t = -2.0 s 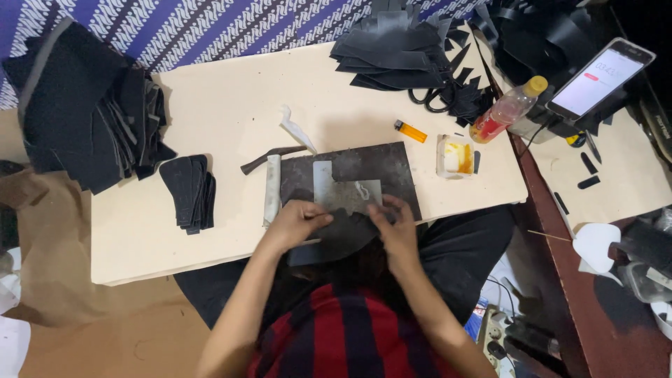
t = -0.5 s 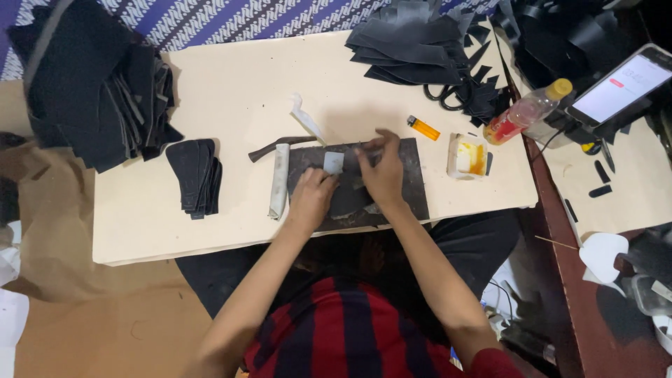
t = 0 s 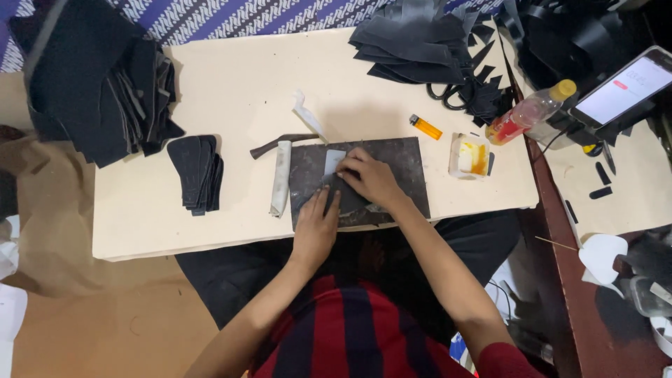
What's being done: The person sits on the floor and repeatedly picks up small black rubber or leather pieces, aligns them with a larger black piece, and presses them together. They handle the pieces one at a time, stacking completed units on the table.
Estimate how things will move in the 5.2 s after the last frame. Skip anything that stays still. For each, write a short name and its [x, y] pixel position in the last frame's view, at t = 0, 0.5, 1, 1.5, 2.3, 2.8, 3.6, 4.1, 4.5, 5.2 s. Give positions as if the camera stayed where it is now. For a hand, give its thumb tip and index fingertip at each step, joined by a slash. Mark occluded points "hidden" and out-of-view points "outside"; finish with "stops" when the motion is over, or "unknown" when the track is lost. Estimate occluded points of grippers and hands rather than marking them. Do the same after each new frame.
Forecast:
hammer with white wrapped handle: [282, 165] [282, 165] [282, 165] [282, 165] [282, 165] [282, 165] [282, 165] [282, 165] [282, 165] [279, 151]
left hand: [335, 212]/[338, 192] [338, 216]/[340, 192] [334, 214]/[340, 191] [335, 212]/[338, 190] [336, 212]/[338, 195] [335, 212]/[339, 195] [336, 212]/[338, 194] [343, 183]/[345, 176] [342, 185]/[342, 179] [327, 187]/[331, 178]
right hand: [340, 174]/[338, 171] [338, 176]/[338, 170] [338, 174]/[336, 171] [338, 175]/[338, 173] [352, 167]/[348, 168] [346, 176]/[346, 174] [341, 178]/[342, 179] [344, 186]/[347, 185] [355, 184]/[351, 178] [275, 164]/[292, 138]

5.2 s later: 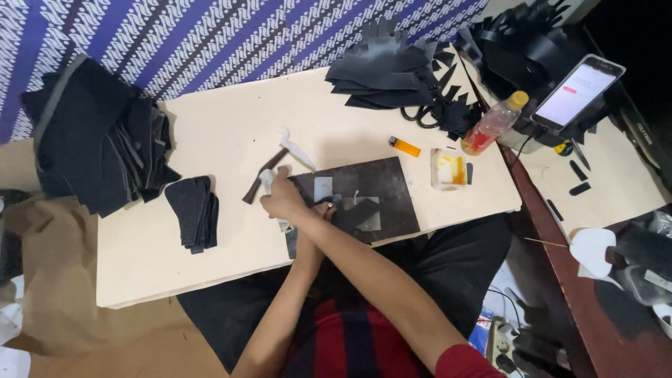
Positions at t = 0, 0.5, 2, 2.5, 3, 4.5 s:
curved black leather piece: [350, 217] [344, 217] [336, 219] [334, 220] [334, 218] [339, 224]
hammer with white wrapped handle: [270, 185] [363, 192] [369, 211] [364, 212] [364, 210] [358, 212]
small metal punch: [331, 205] [330, 202] [304, 203] [299, 197] [281, 183] [329, 210]
left hand: [319, 213]/[322, 205] [334, 208]/[334, 204] [311, 201]/[312, 208] [306, 202]/[310, 209] [289, 187]/[294, 187] [334, 210]/[333, 210]
right hand: [266, 197]/[281, 171] [353, 196]/[357, 167] [358, 213]/[364, 203] [355, 214]/[361, 201] [355, 213]/[363, 201] [349, 213]/[355, 204]

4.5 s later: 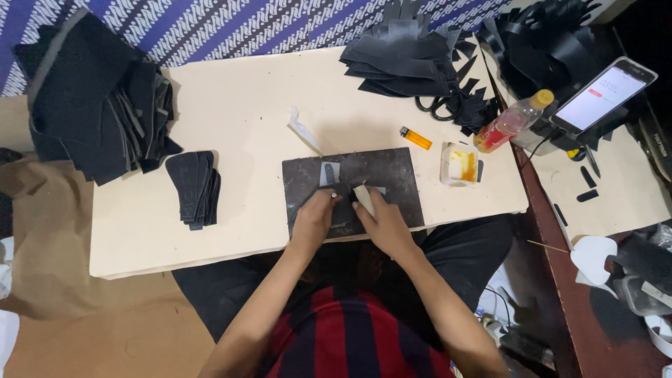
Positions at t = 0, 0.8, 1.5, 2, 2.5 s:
curved black leather piece: [342, 210] [344, 206] [347, 206] [348, 209] [366, 208]
hammer with white wrapped handle: [364, 200] [391, 199] [382, 159] [390, 164] [390, 164]
small metal punch: [334, 195] [304, 175] [309, 187] [313, 198] hidden
small black oval strip: [330, 173] [330, 173] [325, 189] hidden hidden
left hand: [339, 196]/[338, 196] [311, 177]/[313, 185] [330, 197]/[321, 185] [338, 197]/[334, 196] [335, 189]/[336, 194]
right hand: [355, 200]/[361, 192] [382, 204]/[386, 195] [376, 163]/[382, 144] [396, 215]/[380, 175] [360, 223]/[368, 213]

